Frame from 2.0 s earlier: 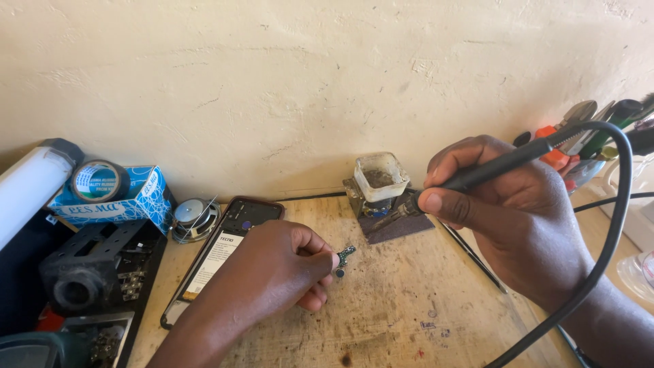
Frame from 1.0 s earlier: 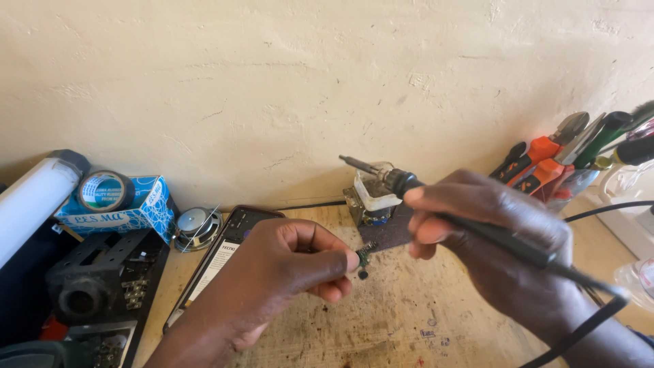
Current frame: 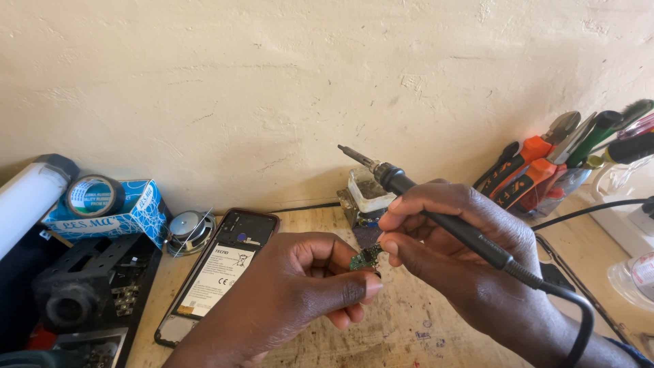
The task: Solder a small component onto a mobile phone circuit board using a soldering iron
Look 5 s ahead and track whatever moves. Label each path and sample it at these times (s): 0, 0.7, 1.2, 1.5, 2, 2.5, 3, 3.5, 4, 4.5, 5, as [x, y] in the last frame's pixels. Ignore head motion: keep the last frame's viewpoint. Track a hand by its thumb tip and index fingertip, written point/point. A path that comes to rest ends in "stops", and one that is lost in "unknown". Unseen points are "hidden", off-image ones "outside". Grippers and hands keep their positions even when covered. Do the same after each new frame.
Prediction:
black soldering iron: [437, 214] [459, 189] [474, 197] [459, 200] [453, 197] [440, 219] [443, 248] [437, 253] [434, 255] [432, 257] [428, 264]
small green circuit board: [365, 259] [357, 298] [366, 311] [366, 309] [361, 307] stops
left hand: [380, 281]/[368, 291] [338, 309]/[342, 316] [357, 321]/[349, 323] [365, 324]/[342, 323] [349, 314]/[344, 313] [338, 302]/[342, 315] [338, 302]/[342, 319] stops
right hand: [386, 245]/[393, 214] [442, 194]/[419, 170] [467, 227]/[434, 215] [442, 226]/[417, 223] [439, 224]/[419, 222] [402, 256]/[413, 213] [398, 281]/[427, 258] [394, 285]/[419, 264] [389, 285]/[413, 266] [386, 286]/[410, 266] [383, 289]/[407, 276]

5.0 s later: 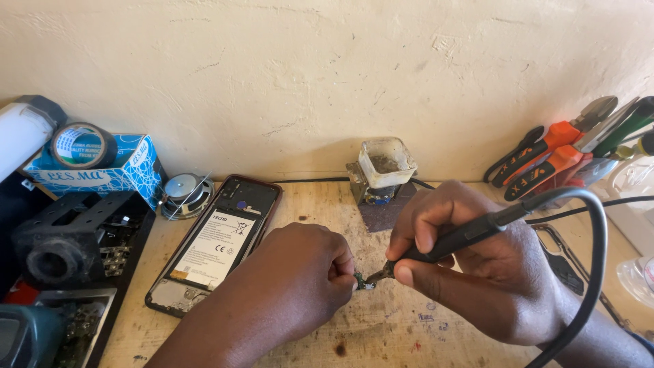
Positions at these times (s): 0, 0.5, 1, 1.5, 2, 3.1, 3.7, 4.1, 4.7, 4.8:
black soldering iron: [453, 241] [451, 259] [450, 264] [450, 268] [467, 262] [463, 265] [463, 267] [461, 273] [457, 275] [456, 275]
right hand: [399, 265]/[428, 252] [398, 273]/[423, 269] [397, 278]/[422, 274] [393, 280]/[419, 279] [408, 277]/[442, 269] [406, 279]/[434, 274] [404, 283]/[432, 278] [403, 287]/[431, 283] [400, 289]/[433, 289] [401, 293]/[434, 290]

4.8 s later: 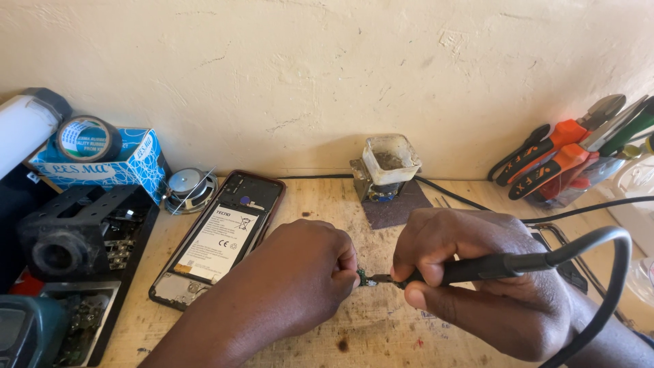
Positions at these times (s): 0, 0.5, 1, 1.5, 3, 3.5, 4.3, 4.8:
black soldering iron: [463, 271] [462, 273] [462, 273] [505, 176] [458, 227] [457, 234] [456, 264] [478, 256]
right hand: [407, 288]/[440, 285] [405, 288]/[437, 289] [406, 290]/[437, 292] [452, 213]/[477, 177] [410, 250]/[426, 241] [407, 255]/[423, 249] [413, 277]/[427, 285] [423, 271]/[448, 272]

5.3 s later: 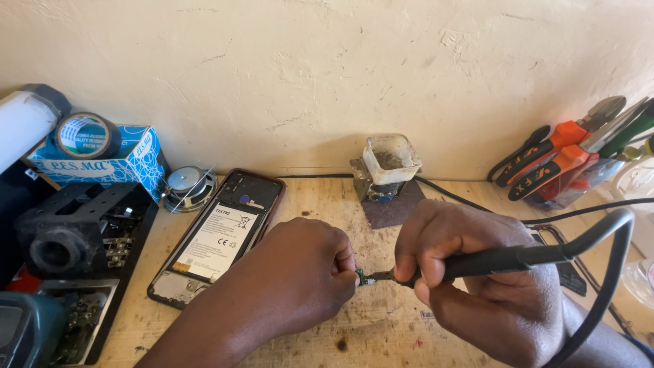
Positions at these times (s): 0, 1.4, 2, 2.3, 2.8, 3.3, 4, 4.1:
black soldering iron: [465, 265] [460, 266] [459, 267] [461, 266] [477, 259] [470, 264] [466, 268] [466, 269]
right hand: [419, 277]/[436, 285] [415, 277]/[433, 290] [421, 278]/[436, 292] [423, 276]/[439, 290] [422, 273]/[449, 290] [421, 279]/[444, 295] stops

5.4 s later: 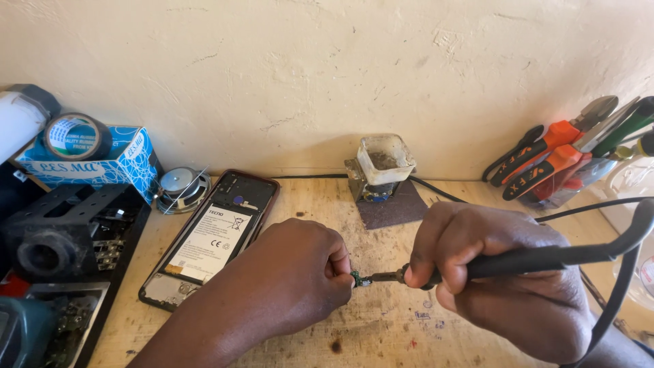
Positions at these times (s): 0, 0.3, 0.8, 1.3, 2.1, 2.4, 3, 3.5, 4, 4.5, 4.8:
black soldering iron: [482, 266] [476, 274] [477, 277] [471, 282] [464, 271] [459, 275] [456, 286] [456, 292] [508, 232] [492, 240] [491, 243]
right hand: [433, 288]/[457, 296] [428, 291]/[451, 304] [424, 288]/[449, 305] [418, 289]/[444, 310] [418, 286]/[440, 299] [409, 286]/[434, 302] [402, 288]/[424, 312] [400, 291]/[415, 314] [460, 260]/[485, 247] [443, 261]/[465, 253] [440, 262]/[460, 256]

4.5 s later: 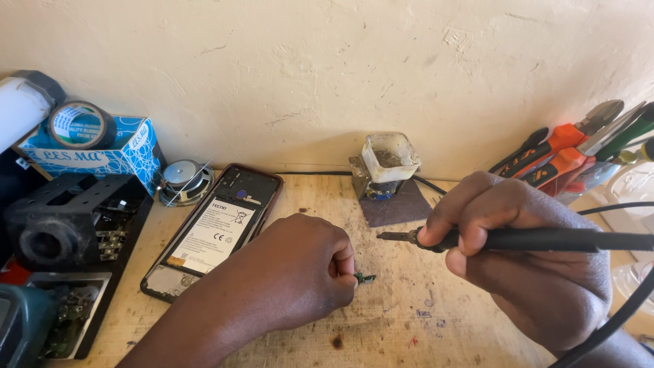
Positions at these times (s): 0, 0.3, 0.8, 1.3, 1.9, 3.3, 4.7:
black soldering iron: [503, 239] [502, 242] [502, 240] [549, 199] [496, 190] [475, 216] [482, 228]
small green circuit board: [363, 278] [363, 279] [364, 278] [377, 298] [379, 322] [387, 228] [393, 239]
left hand: [338, 286]/[339, 295] [343, 286]/[341, 297] [341, 284]/[339, 297] [354, 299]/[354, 309] [365, 319]/[376, 323] [371, 224]/[390, 222] [377, 230]/[394, 234]
right hand: [452, 259]/[475, 251] [449, 260]/[471, 254] [446, 259]/[470, 252] [489, 193]/[532, 187] [449, 193]/[471, 174] [405, 242]/[427, 205] [411, 255]/[436, 222]

